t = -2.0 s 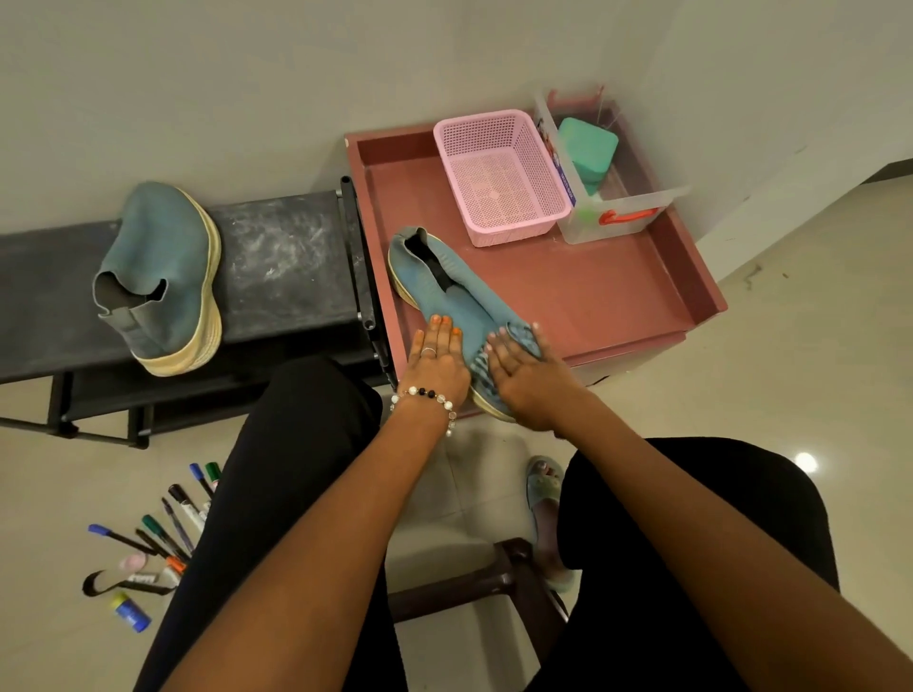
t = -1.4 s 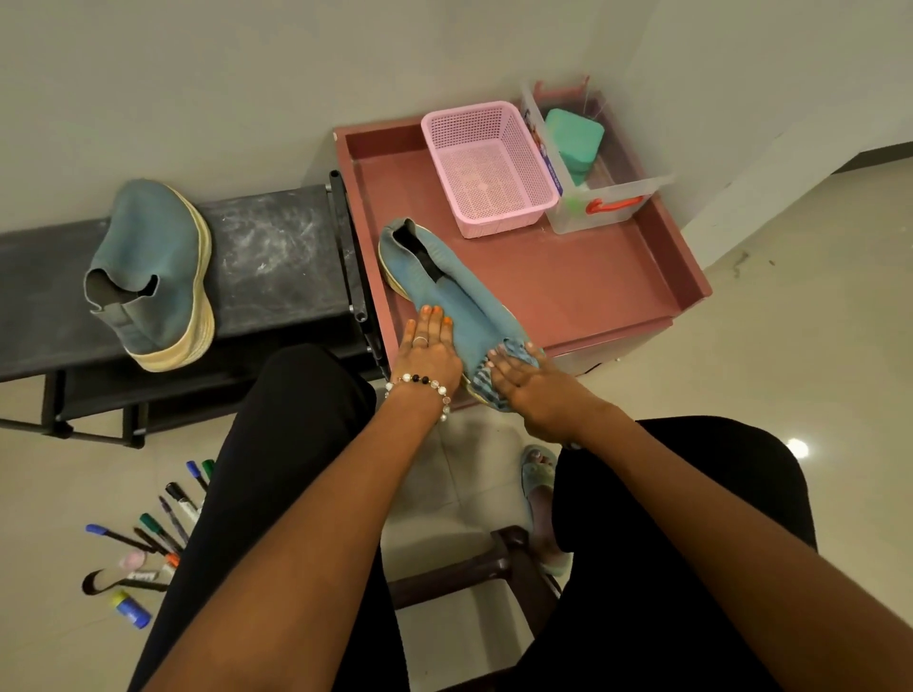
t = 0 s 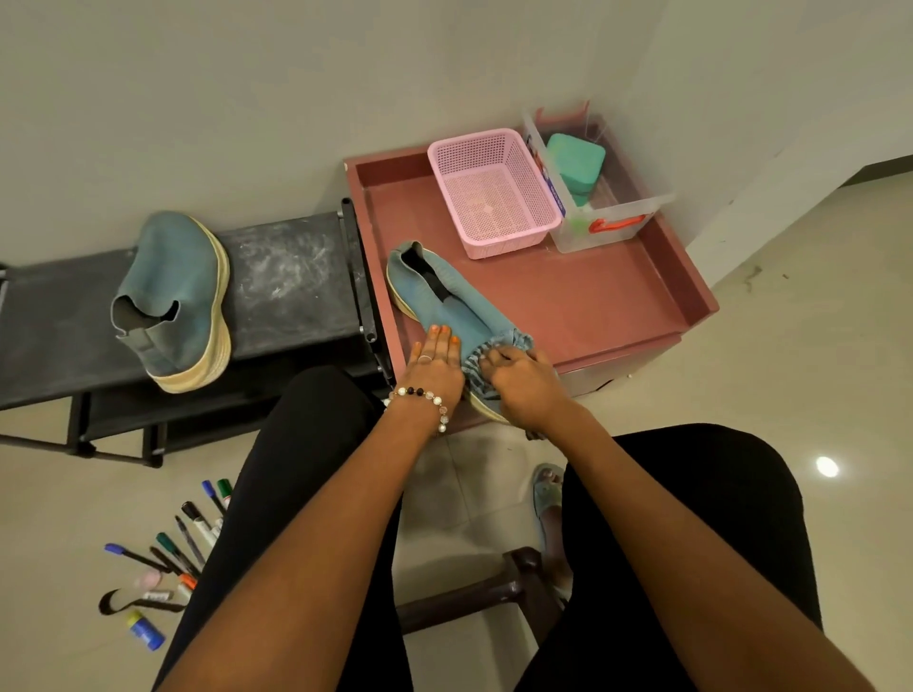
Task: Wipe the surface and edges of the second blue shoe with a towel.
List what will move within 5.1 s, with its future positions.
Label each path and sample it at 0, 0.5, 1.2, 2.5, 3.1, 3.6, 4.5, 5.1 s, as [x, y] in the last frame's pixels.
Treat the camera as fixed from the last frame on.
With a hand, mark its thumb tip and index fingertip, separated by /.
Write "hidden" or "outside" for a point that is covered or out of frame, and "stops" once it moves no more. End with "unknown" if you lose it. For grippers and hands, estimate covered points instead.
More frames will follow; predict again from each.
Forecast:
blue slip-on shoe: [455, 320] [464, 324] [457, 321] [463, 330] [468, 335] [472, 378] [527, 341] [520, 334]
blue checked towel: [492, 358] [551, 343] [525, 346] [523, 371] [589, 399] [581, 402] [555, 357] [579, 341]
left hand: [438, 372]/[450, 327] [469, 367]/[490, 325] [464, 370]/[473, 337] [486, 390]/[474, 414] [508, 404]/[467, 400] [427, 425]/[421, 405] [446, 394]/[456, 338] [453, 380]/[454, 332]
right hand: [501, 382]/[482, 360] [564, 338]/[542, 310] [515, 381]/[508, 342] [512, 419]/[492, 378] [612, 385]/[576, 369] [602, 380]/[570, 364] [582, 347]/[559, 319] [553, 372]/[547, 350]

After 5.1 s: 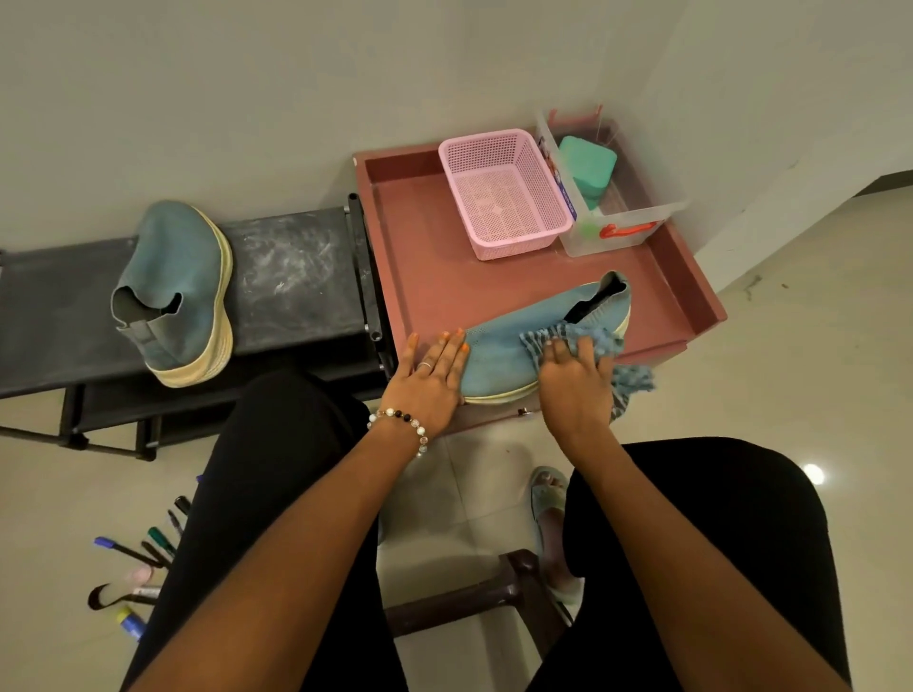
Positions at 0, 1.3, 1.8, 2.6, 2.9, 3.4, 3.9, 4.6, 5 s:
blue checked towel: [588, 347] [582, 338] [540, 356] [572, 337] [482, 381] [548, 350] [523, 368] [563, 356] [488, 395]
left hand: [460, 382]/[463, 334] [460, 380]/[462, 331] [465, 384]/[462, 332] [465, 385]/[463, 333] [459, 381]/[462, 334] [442, 371]/[438, 324] [445, 375]/[439, 326] [445, 374]/[437, 326] [435, 364]/[438, 323]
right hand: [562, 377]/[555, 355] [559, 368]/[560, 337] [577, 393]/[534, 363] [575, 359]/[564, 332] [485, 405]/[473, 374] [546, 385]/[535, 356] [542, 421]/[522, 382] [568, 384]/[554, 359] [497, 431]/[478, 379]

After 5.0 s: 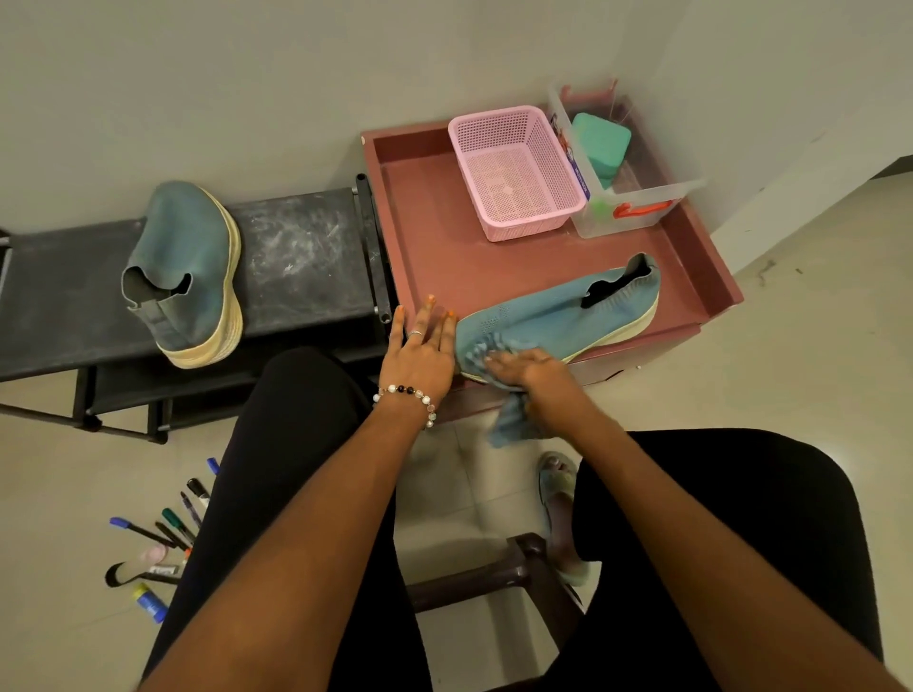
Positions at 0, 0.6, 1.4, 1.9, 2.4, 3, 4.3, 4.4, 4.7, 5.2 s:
blue slip-on shoe: [553, 318] [559, 318] [551, 325] [561, 316] [561, 317] [552, 320] [564, 320] [555, 325] [557, 321] [532, 314]
blue checked towel: [499, 377] [492, 376] [585, 332] [503, 372] [530, 350] [576, 327] [551, 348] [584, 335] [584, 334] [573, 314]
left hand: [446, 345]/[449, 303] [442, 349]/[448, 306] [457, 353]/[449, 304] [447, 350]/[445, 307] [448, 349]/[446, 311] [457, 355]/[450, 311] [504, 376]/[496, 366] [505, 374]/[502, 362] [507, 376]/[507, 363] [483, 349]/[493, 309]
right hand: [508, 412]/[489, 360] [505, 408]/[476, 366] [596, 371]/[578, 331] [529, 401]/[496, 365] [500, 371]/[508, 332] [578, 359]/[568, 324] [565, 392]/[537, 349] [609, 373]/[573, 348] [567, 381]/[563, 330] [579, 355]/[564, 324]

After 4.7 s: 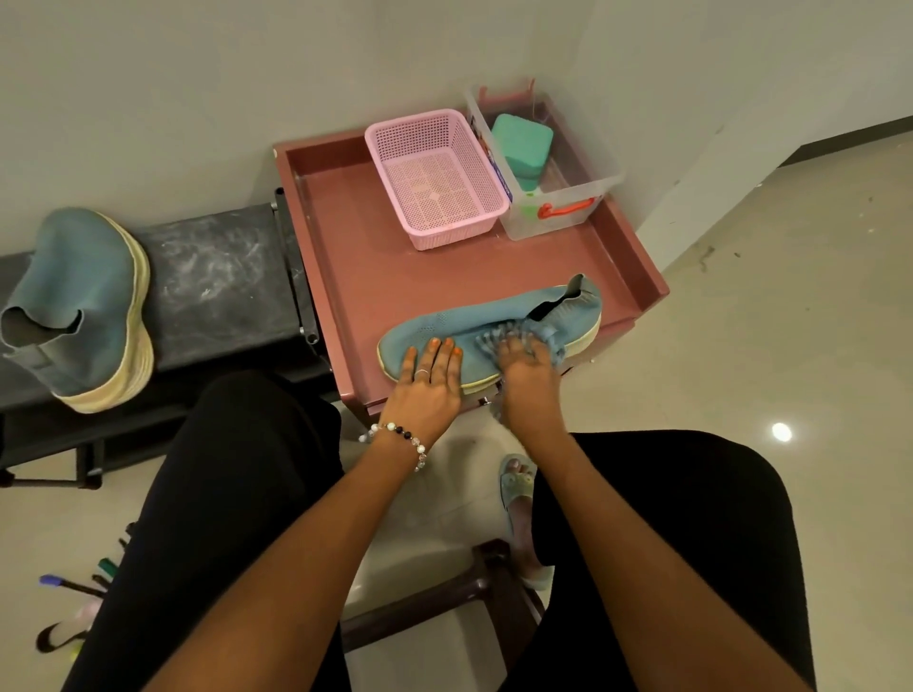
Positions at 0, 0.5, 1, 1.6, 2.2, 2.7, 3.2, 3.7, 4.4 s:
blue slip-on shoe: [488, 328] [459, 324] stops
blue checked towel: [515, 340] [504, 320] [504, 325] [480, 329] [460, 333] [463, 334] [482, 328] [509, 322] [544, 329]
left hand: [440, 390]/[443, 375] [411, 365]/[419, 322] [416, 378]/[415, 324] [409, 381]/[415, 323] [407, 375]/[414, 324] [401, 379]/[415, 324] [400, 385]/[415, 324] [401, 396]/[417, 325] [460, 377]/[475, 326]
right hand: [502, 390]/[495, 337] [513, 361]/[496, 331] [519, 356]/[497, 323] [469, 367]/[467, 328] [452, 371]/[449, 332] [453, 365]/[452, 337] [469, 360]/[462, 330] [507, 348]/[498, 321] [563, 336]/[553, 298]

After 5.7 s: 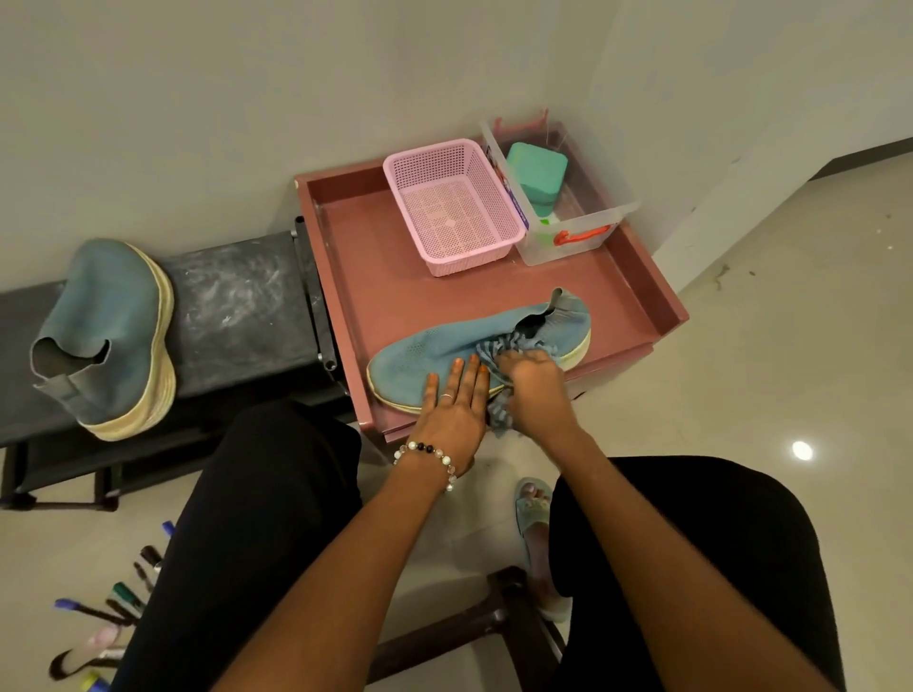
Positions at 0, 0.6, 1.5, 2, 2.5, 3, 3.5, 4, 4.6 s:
blue checked towel: [502, 361] [526, 391] [540, 382] [595, 331] [566, 342] [561, 335] [570, 330] [556, 336] [597, 329]
right hand: [510, 391]/[495, 361] [553, 382]/[507, 356] [537, 345]/[537, 347] [617, 328]/[611, 294] [573, 366]/[560, 336] [577, 351]/[559, 326] [590, 351]/[577, 326] [583, 345]/[555, 329] [610, 340]/[576, 298]

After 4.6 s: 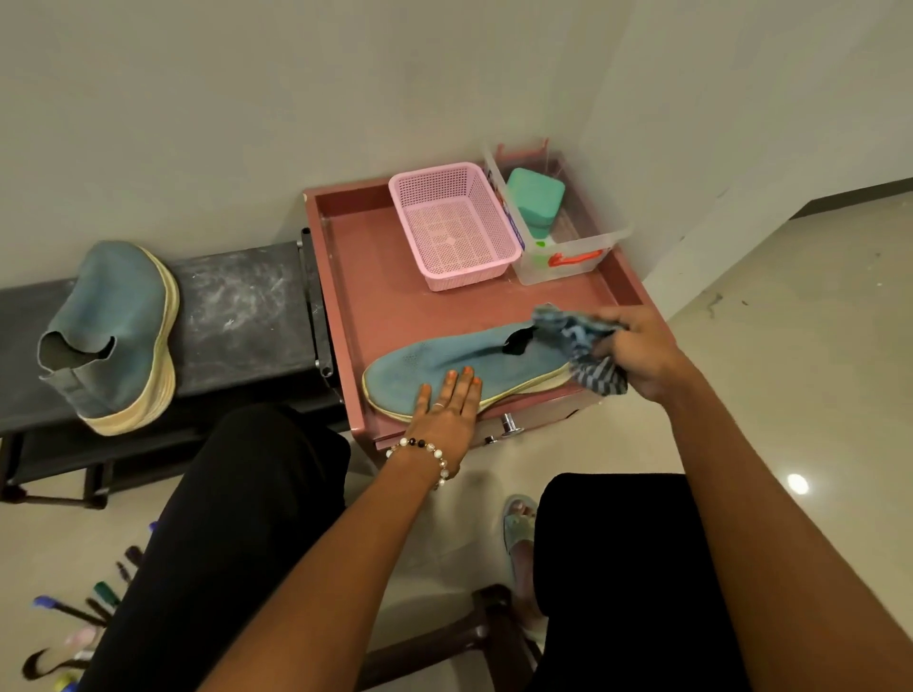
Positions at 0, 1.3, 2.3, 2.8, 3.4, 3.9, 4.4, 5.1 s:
blue checked towel: [585, 347] [624, 310] [548, 323] [540, 313] [549, 326] [589, 385] [574, 327] [547, 334]
left hand: [437, 437]/[473, 369] [481, 388]/[505, 343] [482, 388]/[500, 343] [480, 389]/[499, 343] [486, 388]/[500, 345] [418, 412]/[429, 338] [424, 402]/[450, 351] [429, 410]/[447, 362]
right hand: [596, 358]/[566, 317] [641, 313]/[638, 273] [570, 328]/[560, 319] [528, 325]/[534, 313] [527, 351]/[529, 347] [607, 354]/[596, 359] [578, 336]/[576, 298] [536, 403]/[545, 335]

